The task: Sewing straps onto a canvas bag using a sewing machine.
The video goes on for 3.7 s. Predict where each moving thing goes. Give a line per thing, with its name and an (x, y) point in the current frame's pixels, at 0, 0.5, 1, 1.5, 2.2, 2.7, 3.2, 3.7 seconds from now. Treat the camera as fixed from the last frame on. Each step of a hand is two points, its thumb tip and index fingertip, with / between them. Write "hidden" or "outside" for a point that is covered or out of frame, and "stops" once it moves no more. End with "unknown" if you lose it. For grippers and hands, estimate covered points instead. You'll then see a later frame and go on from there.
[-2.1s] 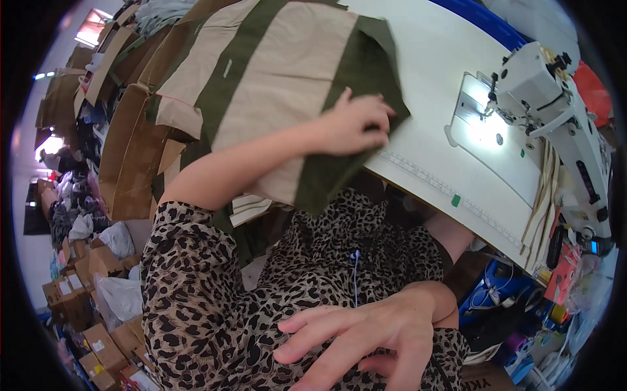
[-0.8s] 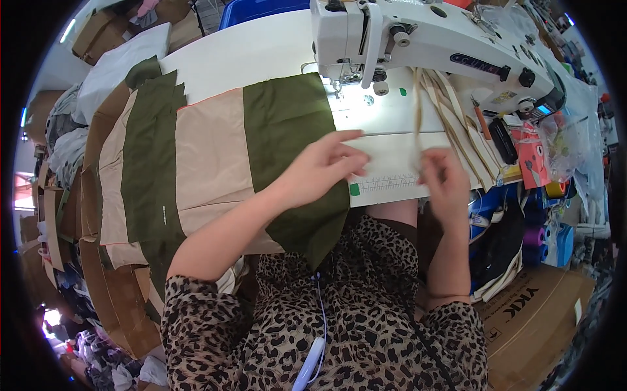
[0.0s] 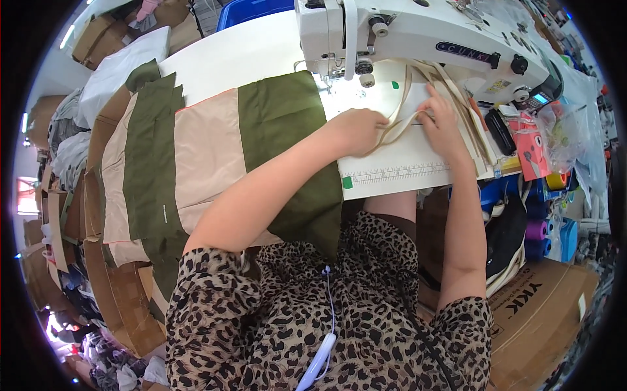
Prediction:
white strap with tan edges: (390, 132) (325, 238) (263, 227) (254, 194) (246, 187) (246, 194) (243, 175) (245, 175)
bunch of white and tan straps: (460, 117) (443, 109) stops
left hand: (369, 132)/(384, 120) (327, 148)/(332, 142) (248, 113)/(246, 111) (297, 132)/(293, 126) (306, 125)/(315, 117) (305, 134)/(318, 124) (308, 118)/(321, 112) (308, 122)/(323, 114)
right hand: (422, 117)/(423, 113) (373, 329)/(355, 338) (353, 309)/(334, 319) (357, 204)/(339, 192) (340, 193)/(330, 172) (340, 190)/(332, 172) (342, 193)/(330, 172) (343, 197)/(332, 176)

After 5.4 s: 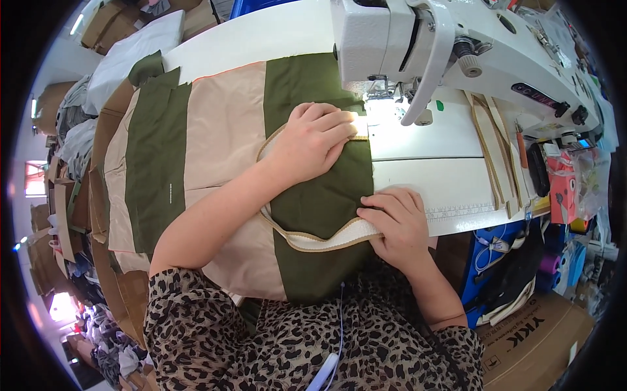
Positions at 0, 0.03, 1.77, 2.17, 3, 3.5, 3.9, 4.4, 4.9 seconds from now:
green and beige canvas bag panel: (229, 171) (229, 171) (229, 168) (227, 168) (229, 162) (231, 156) (230, 165) (224, 170) (227, 170)
white strap with tan edges: (263, 200) (263, 201) (262, 194) (261, 193) (262, 181) (263, 171) (267, 164) (255, 162) (236, 153)
left hand: (341, 138)/(351, 131) (342, 139)/(353, 131) (346, 130)/(358, 122) (345, 127)/(355, 119) (346, 119)/(356, 111) (345, 106)/(358, 99) (260, 121)/(276, 94) (288, 207)/(295, 200) (351, 212)/(370, 189)
right hand: (370, 225)/(364, 213) (370, 225)/(365, 213) (370, 222)/(366, 208) (373, 219)/(366, 203) (376, 212)/(372, 198) (377, 195)/(370, 183) (388, 193)/(380, 171) (402, 198)/(395, 192) (395, 210)/(380, 196)

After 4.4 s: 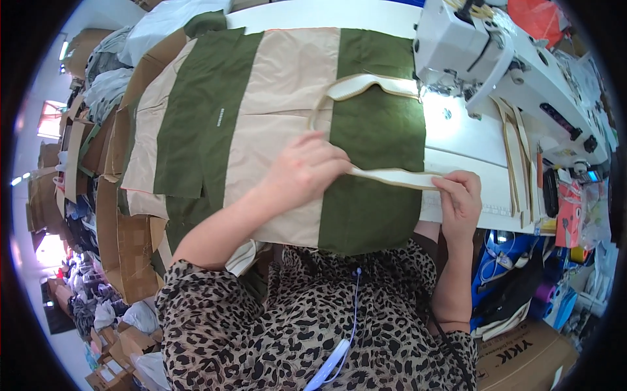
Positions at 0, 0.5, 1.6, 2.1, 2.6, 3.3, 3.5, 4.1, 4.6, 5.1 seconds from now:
green and beige canvas bag panel: (282, 125) (290, 123) (297, 109) (300, 79) (303, 78) (310, 67) (315, 66) (320, 63) (314, 67) (264, 123)
white strap with tan edges: (313, 125) (298, 113) (294, 94) (301, 66) (301, 64) (307, 53) (307, 50) (312, 45) (310, 43) (269, 103)
left hand: (335, 174)/(345, 167) (393, 191)/(414, 172) (384, 164)/(407, 159) (388, 132)/(406, 129) (392, 134)/(408, 129) (395, 118)/(408, 116) (394, 113)/(408, 111) (395, 101)/(411, 100) (395, 96)/(409, 95) (369, 156)/(392, 149)
right hand: (437, 188)/(434, 180) (429, 199)/(419, 182) (412, 204)/(410, 194) (416, 177)/(411, 166) (418, 179)/(412, 168) (420, 176)/(415, 158) (420, 176)/(416, 159) (421, 173)/(418, 158) (418, 171)/(415, 151) (442, 168)/(434, 153)

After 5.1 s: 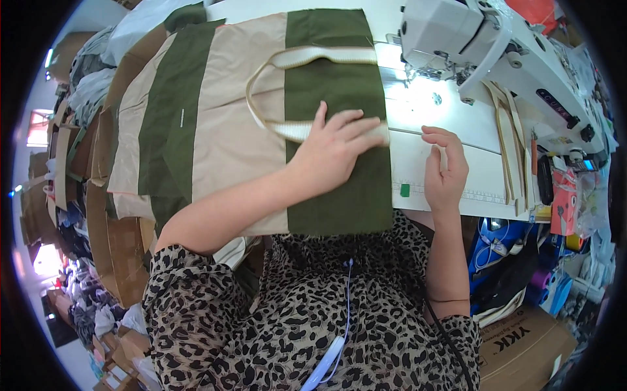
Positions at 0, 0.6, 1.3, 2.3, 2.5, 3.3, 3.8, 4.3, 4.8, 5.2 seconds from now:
green and beige canvas bag panel: (242, 115) (221, 148) (138, 241) (149, 290) (149, 290) (149, 290) hidden hidden hidden hidden
white strap with tan edges: (250, 94) (274, 123) (319, 102) (240, 215) (240, 215) hidden hidden hidden hidden hidden
green and beige canvas bag panel: (129, 132) (129, 132) (129, 132) (129, 132) (146, 136) (228, 148) (258, 126) stops
white strap with tan edges: hidden hidden hidden hidden hidden hidden hidden (514, 130) (345, 218) (317, 186)
left hand: (357, 144)/(380, 136) (224, 111)/(197, 101) (131, 216)/(134, 208) (187, 187)/(173, 171) (208, 158)/(205, 149) (363, 220)/(364, 202) (355, 128)/(357, 89) (376, 123)/(388, 99) (426, 169)/(419, 136) (346, 96)/(355, 96)
right hand: (433, 155)/(425, 139) (301, 159)/(301, 125) (334, 196)/(337, 120) (295, 217)/(287, 206) (308, 212)/(298, 198) (377, 185)/(371, 166) (457, 170)/(464, 159) (513, 150)/(520, 147) (340, 288)/(323, 280) (351, 268)/(327, 264)

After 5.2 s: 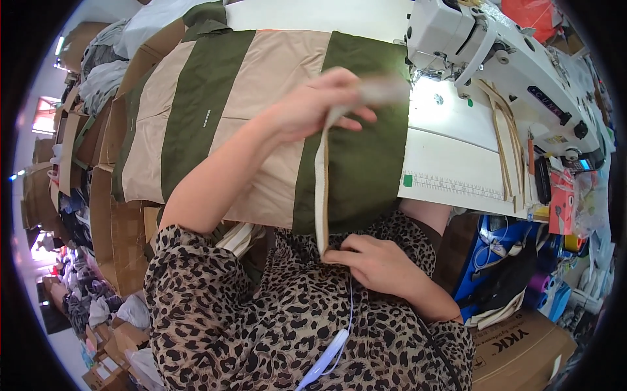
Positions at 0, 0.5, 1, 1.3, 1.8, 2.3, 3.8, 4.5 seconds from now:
white strap with tan edges: (321, 176) (312, 140) (340, 145) (336, 149) (336, 152) (341, 156) (347, 146) (346, 143)
left hand: (352, 91)/(360, 92) (272, 41)/(274, 41) (390, 103)/(389, 92) (386, 113)/(389, 108) (384, 115)/(389, 110) (392, 121)/(396, 116) (397, 105)/(398, 98) (390, 101)/(397, 101)
right hand: (351, 263)/(327, 257) (403, 227)/(396, 213) (380, 195)/(374, 184) (381, 206)/(375, 187) (385, 207)/(374, 188) (387, 216)/(382, 201) (399, 199)/(394, 187) (402, 200)/(394, 189)

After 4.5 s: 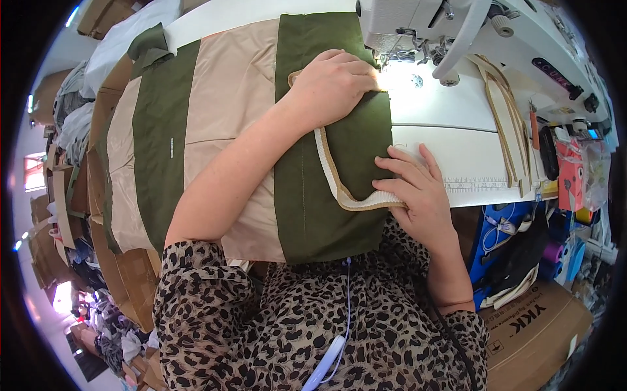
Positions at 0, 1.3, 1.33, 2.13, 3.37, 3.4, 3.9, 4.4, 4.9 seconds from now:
green and beige canvas bag panel: (231, 137) (234, 126) (234, 126) (240, 127) (233, 87) stops
white strap with tan edges: (321, 145) (279, 112) (273, 114) (269, 109) (264, 64) (263, 64) (261, 64) stops
left hand: (364, 87)/(373, 85) (298, 166)/(308, 163) (289, 166)/(298, 162) (369, 168)/(387, 157) (354, 111)/(371, 102) (355, 111)/(371, 103) (356, 114)/(373, 105) (360, 121)/(373, 107) (361, 122)/(373, 107)
right hand: (393, 197)/(381, 188) (414, 167)/(411, 162) (409, 164)/(407, 161) (412, 205)/(399, 190) (375, 169)/(382, 144) (376, 169)/(382, 146) (386, 168)/(382, 155) stops

